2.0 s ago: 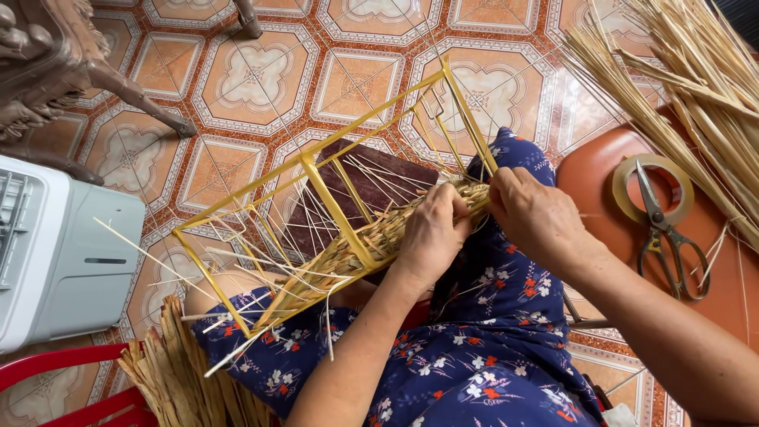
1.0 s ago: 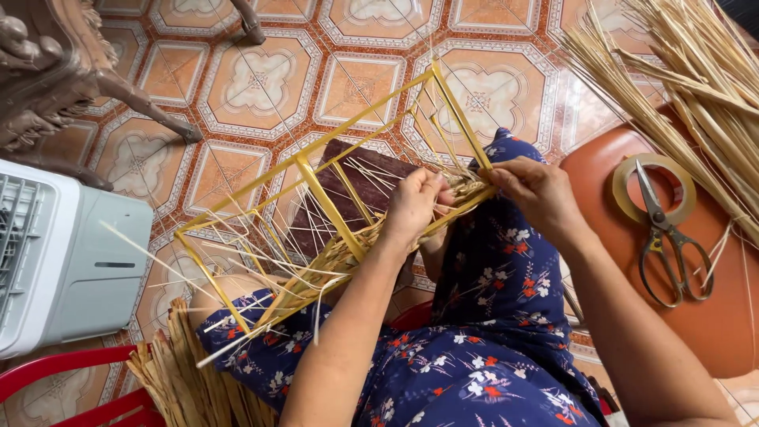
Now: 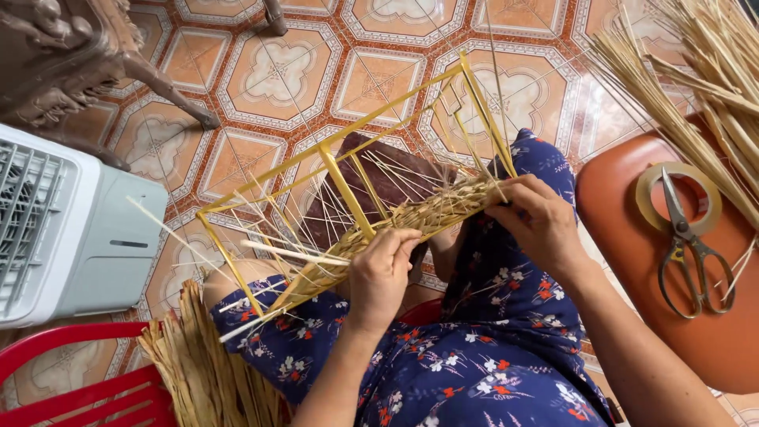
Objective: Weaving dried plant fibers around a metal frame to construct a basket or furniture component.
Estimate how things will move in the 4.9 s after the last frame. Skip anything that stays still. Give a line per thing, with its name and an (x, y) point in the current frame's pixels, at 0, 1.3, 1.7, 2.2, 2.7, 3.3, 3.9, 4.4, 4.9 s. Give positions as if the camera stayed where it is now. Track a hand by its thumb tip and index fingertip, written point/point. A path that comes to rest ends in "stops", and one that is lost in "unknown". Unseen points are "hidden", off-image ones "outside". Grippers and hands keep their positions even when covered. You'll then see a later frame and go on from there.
yellow metal basket frame with partial weaving: (358, 199) (370, 202) (391, 183) (392, 187) (391, 200) (405, 186) stops
left hand: (417, 242)/(415, 231) (413, 252)/(412, 232) (383, 302)/(375, 290) (384, 277)/(375, 271) (303, 321)/(276, 313) (286, 318)/(288, 311) (271, 333)/(263, 326) (295, 320)/(282, 315) (232, 377)/(221, 376)
right hand: (494, 211)/(495, 193) (487, 204)/(483, 206) (531, 172)/(522, 177) (535, 190)/(528, 194) (454, 300)/(446, 288) (388, 279)/(383, 273) (395, 277)/(386, 268) (401, 287)/(387, 271) (462, 288)/(453, 288)

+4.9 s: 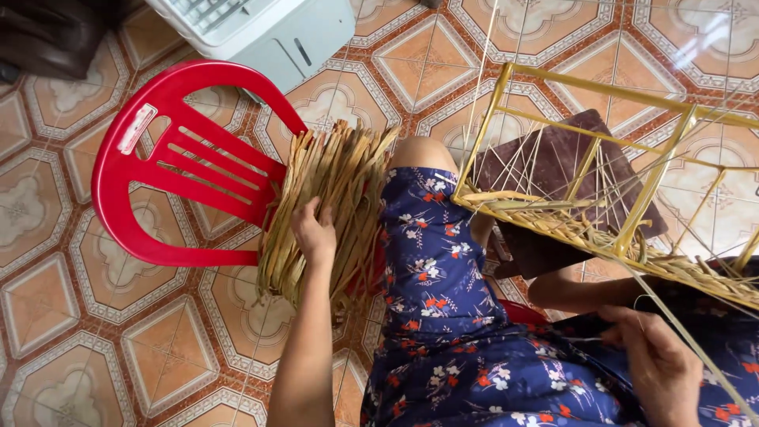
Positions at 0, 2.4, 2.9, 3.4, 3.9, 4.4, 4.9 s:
metal scissors: hidden hidden (537, 336) (481, 286) (457, 311) (410, 296) (432, 310)
long dried fiber strip: hidden (141, 131) (169, 204) (194, 268) (215, 323) (216, 324) (211, 247)
left hand: (326, 208)/(318, 199) outside unknown

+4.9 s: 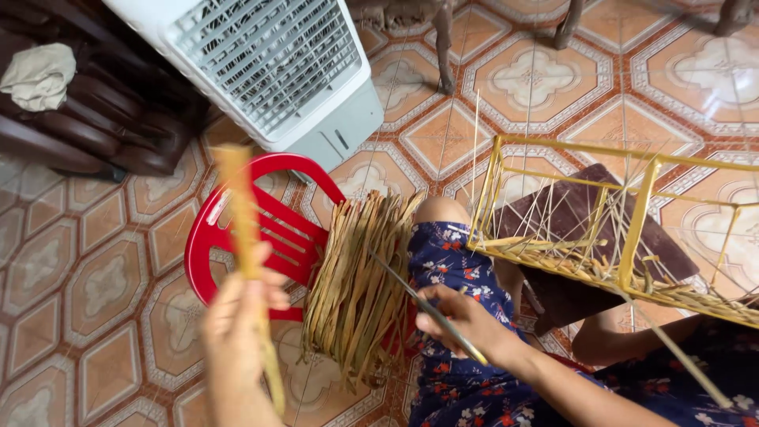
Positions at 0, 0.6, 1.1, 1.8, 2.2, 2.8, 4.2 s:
metal scissors: (427, 306) outside outside outside stops
long dried fiber strip: (249, 261) (432, 282) (606, 376) (623, 342) (611, 337) (574, 328) (577, 319)
left hand: (250, 282)/(259, 257) (414, 299)/(426, 291) (567, 364)/(582, 364) (612, 361)/(607, 346) (603, 351)/(589, 337) (573, 342)/(557, 329) (585, 323)/(572, 313)
right hand: (422, 318)/(419, 303) outside outside (637, 353)/(653, 341) (616, 373)/(642, 361) (583, 343)/(599, 331) (598, 314)/(614, 309)

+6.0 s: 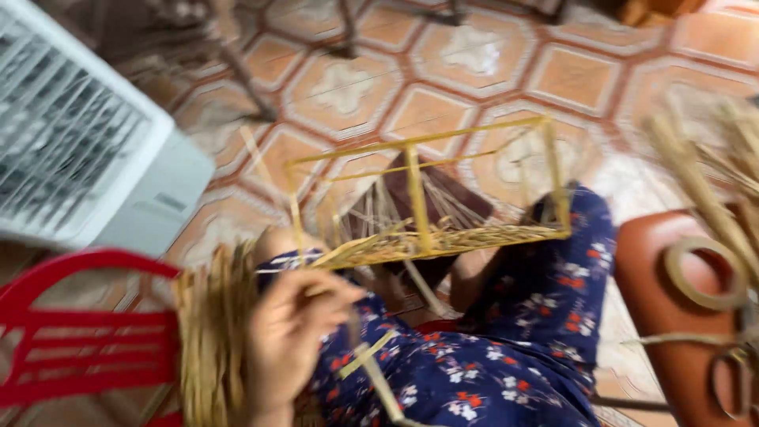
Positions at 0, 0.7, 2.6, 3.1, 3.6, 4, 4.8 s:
yellow metal basket frame with partial weaving: (422, 199) (422, 199) (422, 199) (422, 199) (422, 199) (404, 194) (418, 202)
long dried fiber strip: (382, 385) (446, 314) (551, 370) (477, 415) (330, 355) (338, 299) (353, 312)
left hand: (332, 293)/(335, 287) (426, 310)/(404, 275) (414, 395)/(406, 386) outside (317, 351)/(316, 349) (275, 280)/(269, 267) (299, 278)/(287, 265)
right hand: (689, 337)/(688, 290) (456, 273)/(455, 240) unknown

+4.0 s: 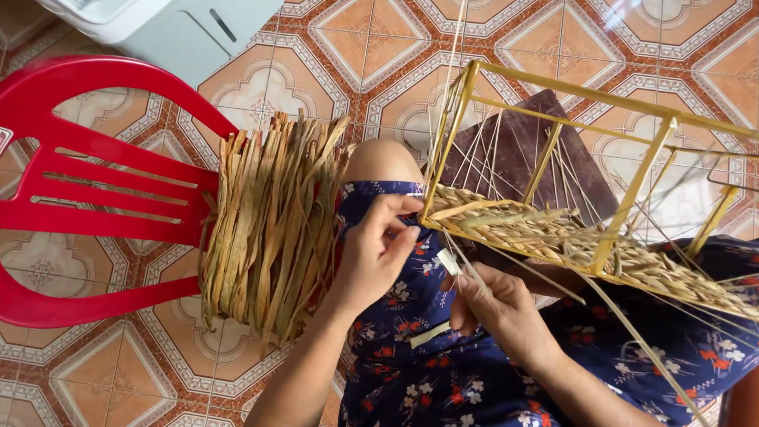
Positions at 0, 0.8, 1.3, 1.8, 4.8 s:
yellow metal basket frame with partial weaving: (605, 199) (605, 211) (613, 211) (618, 210) (621, 213)
long dried fiber strip: (465, 280) (477, 303) (475, 296) (475, 290) (515, 137)
left hand: (413, 229)/(415, 210) (434, 235)/(428, 213) (420, 228)/(422, 206) (432, 213)/(451, 217) (438, 230)/(438, 218)
right hand: (464, 278)/(450, 292) (453, 265)/(433, 271) (446, 253)/(425, 260) (448, 241)/(426, 251) unknown

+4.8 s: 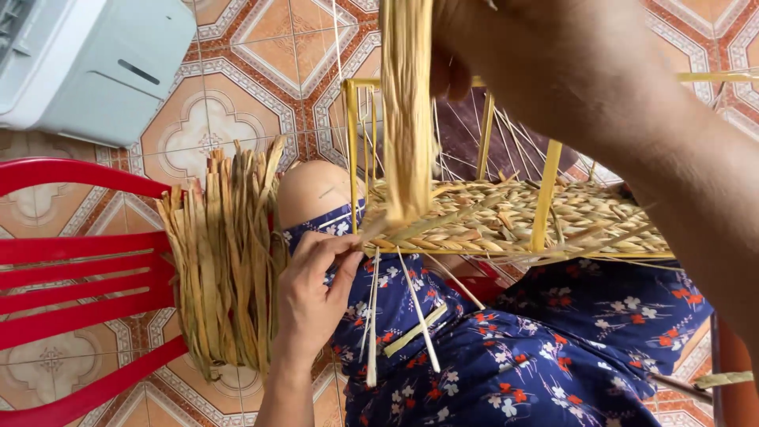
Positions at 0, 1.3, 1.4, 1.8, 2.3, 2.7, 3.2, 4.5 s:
yellow metal basket frame with partial weaving: (540, 178) (517, 164) (518, 168) (517, 174) (519, 177) (521, 181) (522, 185) (500, 166)
long dried fiber strip: (407, 130) (476, 188) (474, 191) (469, 185) (464, 173) (464, 178) (458, 201) (455, 196)
left hand: (357, 251)/(352, 240) (337, 247)/(333, 240) (337, 247)/(334, 240) (339, 246)/(337, 239) (339, 245)/(336, 240) (337, 243)/(334, 236) (385, 274)/(377, 261) (442, 232)/(437, 215)

